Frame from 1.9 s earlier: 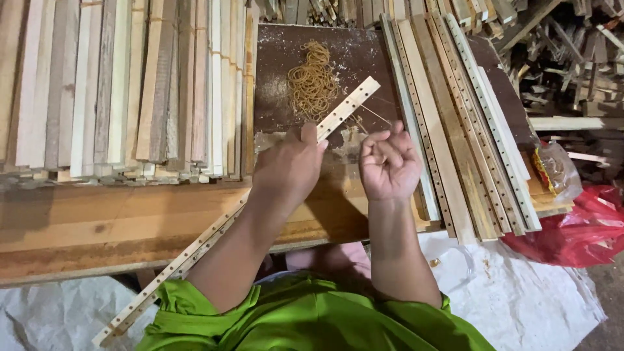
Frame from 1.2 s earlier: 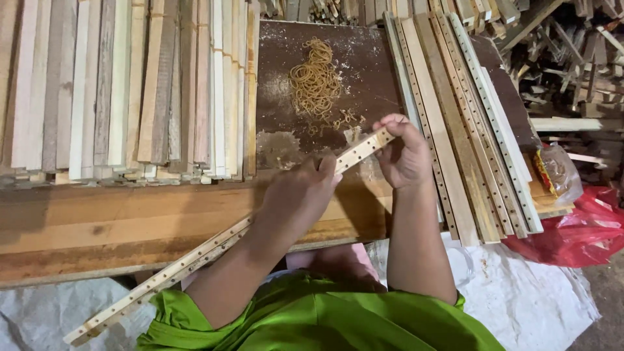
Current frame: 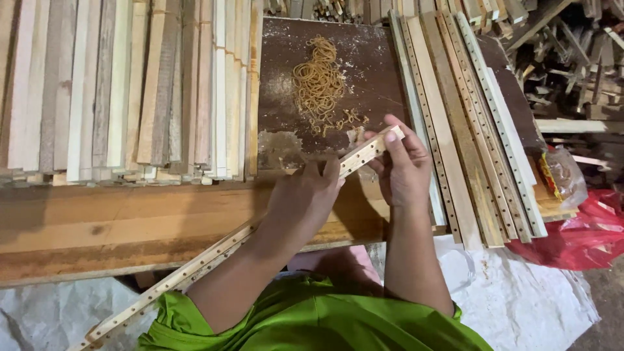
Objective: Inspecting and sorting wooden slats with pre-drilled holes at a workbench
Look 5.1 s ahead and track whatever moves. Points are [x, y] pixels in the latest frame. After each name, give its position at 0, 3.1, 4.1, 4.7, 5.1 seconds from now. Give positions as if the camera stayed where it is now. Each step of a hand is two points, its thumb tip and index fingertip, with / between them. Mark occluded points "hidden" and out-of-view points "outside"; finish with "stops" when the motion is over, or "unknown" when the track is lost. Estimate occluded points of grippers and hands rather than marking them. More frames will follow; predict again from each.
banded pair of tan drilled slats: [239, 237] outside hidden hidden hidden
whitish drilled slat: [415, 115] [415, 115] [415, 115] [398, 106] [391, 108]
left hand: [331, 184]/[328, 174] [19, 246]/outside [411, 161]/[397, 149] [402, 152]/[394, 151] [382, 136]/[390, 148]
right hand: [393, 134]/[394, 117] outside [416, 190]/[434, 186] [394, 188]/[405, 181] [469, 185]/[483, 182]

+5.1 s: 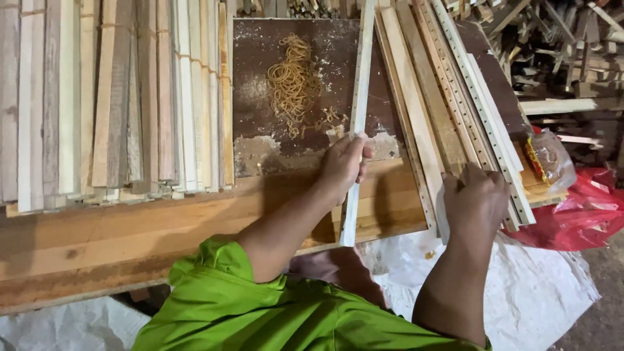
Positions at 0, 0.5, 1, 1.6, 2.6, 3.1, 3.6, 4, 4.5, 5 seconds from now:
whitish drilled slat: [360, 107] [348, 107] [357, 110] [352, 104] [331, 104] [311, 114] [309, 104] [308, 108] [289, 122] [285, 136]
second whitish drilled slat: [483, 107] [483, 107] [483, 107] [485, 96] [340, 101] [321, 113] [317, 105] [317, 109] [297, 123] [293, 135]
olive-brown wooden slat: [440, 112] [424, 99] [437, 122] stops
left hand: [359, 135]/[369, 145] [354, 127]/[362, 141] [359, 131]/[366, 139] [353, 127]/[363, 135] [338, 117]/[347, 117] [318, 96]/[327, 102] [316, 94]/[324, 101] [311, 92]/[324, 97] [288, 79]/[296, 77] [299, 103]/[301, 113]
right hand: [452, 177]/[465, 173] [436, 169]/[448, 159] [471, 158]/[484, 157] [525, 174]/[524, 181] [344, 180]/[348, 165] [328, 259]/[332, 173] [322, 234]/[329, 170] [318, 223]/[324, 165] [312, 243]/[314, 186] [331, 80]/[330, 84]

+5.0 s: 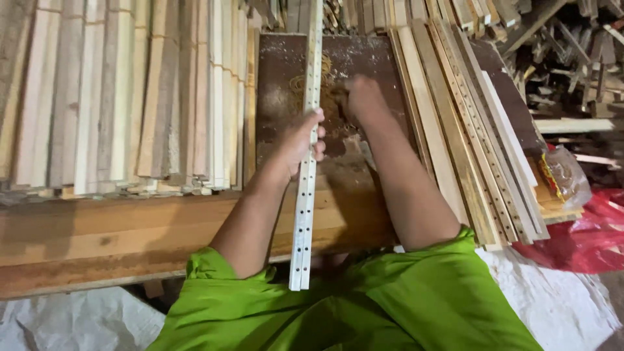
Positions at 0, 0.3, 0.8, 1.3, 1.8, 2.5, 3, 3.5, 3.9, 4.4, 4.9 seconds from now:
whitish drilled slat: [306, 141] [307, 149] [307, 155] [291, 188] [290, 188] [293, 185] [298, 187] [301, 189] [301, 193] [357, 134] [388, 116]
second whitish drilled slat: [313, 141] [314, 151] [314, 157] [298, 192] [297, 192] [300, 188] [305, 191] [304, 192] [305, 197] [361, 136] [387, 118]
tan rubber band: hidden hidden [357, 88] [368, 51] [367, 47] [355, 43] [366, 54] [366, 61] [366, 68] hidden hidden
left hand: [321, 111]/[322, 120] [324, 115]/[324, 124] [329, 125]/[329, 137] [312, 177]/[313, 183] [307, 171]/[321, 176] [311, 172]/[312, 175] [311, 168]/[313, 192] [316, 177]/[317, 176] [318, 175]/[320, 186] [360, 145]/[352, 127] [351, 185]/[360, 183]
right hand: [351, 92]/[350, 95] [339, 95]/[339, 92] [370, 71]/[369, 65] [373, 33]/[366, 42] [379, 44]/[385, 71] [368, 22]/[368, 33] [364, 32]/[365, 31] [355, 46]/[357, 47] [362, 63]/[368, 57] [344, 107]/[359, 104] [357, 96]/[351, 57]

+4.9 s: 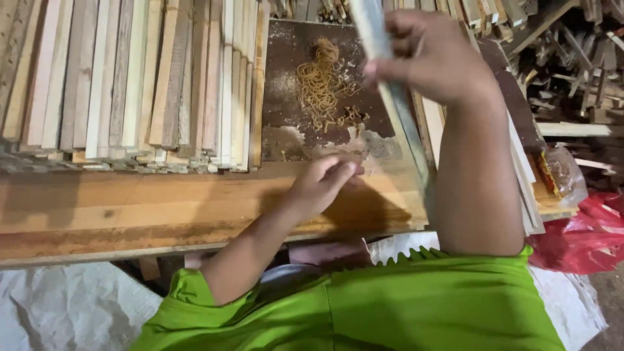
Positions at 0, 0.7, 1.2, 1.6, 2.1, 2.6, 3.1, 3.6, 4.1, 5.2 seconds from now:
whitish drilled slat: [395, 98] [303, 168] [211, 227] [205, 201] [216, 191] [248, 171] [253, 172] [249, 164] [255, 164] [258, 175]
second whitish drilled slat: [393, 101] [305, 172] [212, 229] [207, 204] [218, 195] [250, 174] [255, 175] [251, 167] [257, 167] [260, 178]
tan rubber band: hidden [166, 257] [98, 272] [38, 285] [59, 267] [113, 267] [128, 272] [134, 278] [142, 282] [136, 284]
tan rubber band: hidden hidden hidden hidden [374, 73] [392, 66] [372, 80] [365, 57] [370, 65] [366, 74]
left hand: [354, 166]/[363, 167] [296, 183]/[284, 156] [303, 170]/[293, 154] [309, 149]/[306, 141] [317, 149]/[311, 146] [347, 111]/[339, 113] [352, 112]/[345, 106] [344, 94]/[338, 94] [345, 95]/[334, 76] [345, 108]/[340, 98]
right hand: [366, 75]/[362, 37] [314, 166]/[297, 159] [332, 146]/[314, 140] [363, 74]/[365, 73] [382, 62]/[386, 61] [404, 57]/[397, 45] [365, 72]/[362, 57] [376, 61]/[383, 83] [402, 91]/[401, 78] [372, 55]/[358, 58]

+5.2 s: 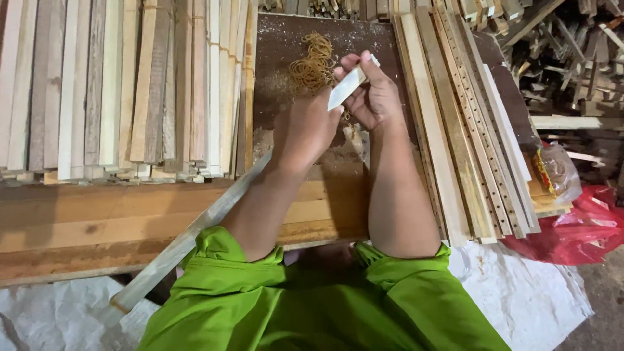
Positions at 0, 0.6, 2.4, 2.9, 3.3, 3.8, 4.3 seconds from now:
whitish drilled slat: [248, 181] [280, 168] outside outside hidden hidden hidden
second whitish drilled slat: [250, 184] [282, 171] outside outside hidden hidden hidden
cream drilled slat: [433, 127] [433, 127] [433, 127] [433, 127] [433, 127] [433, 127] [408, 106]
tan rubber band: [120, 305] [158, 276] hidden outside hidden hidden hidden
tan rubber band: [359, 74] [389, 72] hidden hidden hidden hidden hidden
left hand: [337, 110]/[331, 98] [290, 170]/[302, 134] outside [351, 159]/[350, 139] [431, 167]/[419, 152] [419, 155]/[413, 145] [418, 149]/[408, 140]
right hand: [364, 54]/[350, 57] [389, 53]/[385, 59] unknown

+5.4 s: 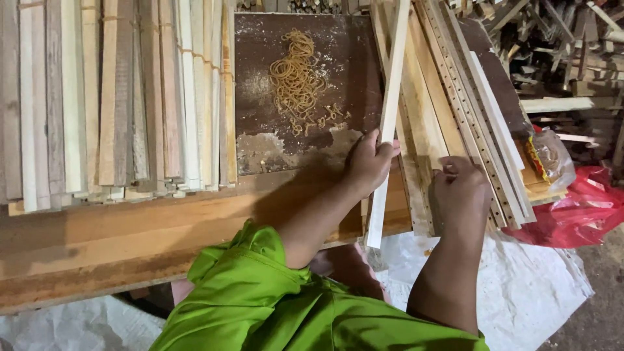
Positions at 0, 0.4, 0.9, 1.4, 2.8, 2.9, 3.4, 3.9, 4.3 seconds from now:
cream drilled slat: [389, 112] [386, 112] [379, 112] [373, 106] [336, 107] [337, 106] [341, 109] [316, 141] [266, 169]
orange-tan drilled slat: [443, 112] [443, 112] [445, 102] [389, 102] [342, 107] [343, 106] [346, 108] [320, 139] [275, 167]
left hand: [388, 144]/[374, 129] [386, 145]/[371, 131] [380, 134]/[371, 125] [379, 124]/[369, 106] [341, 85]/[344, 87] [343, 85]/[346, 88] [347, 82]/[349, 88] [330, 84]/[333, 89] [279, 157]/[283, 160]
right hand: [439, 176]/[442, 167] [438, 172]/[444, 168] [458, 167]/[460, 152] [390, 162]/[400, 144] [347, 236]/[357, 164] [349, 225]/[357, 162] [341, 209]/[335, 188] [286, 260]/[281, 230] [344, 138]/[338, 136]

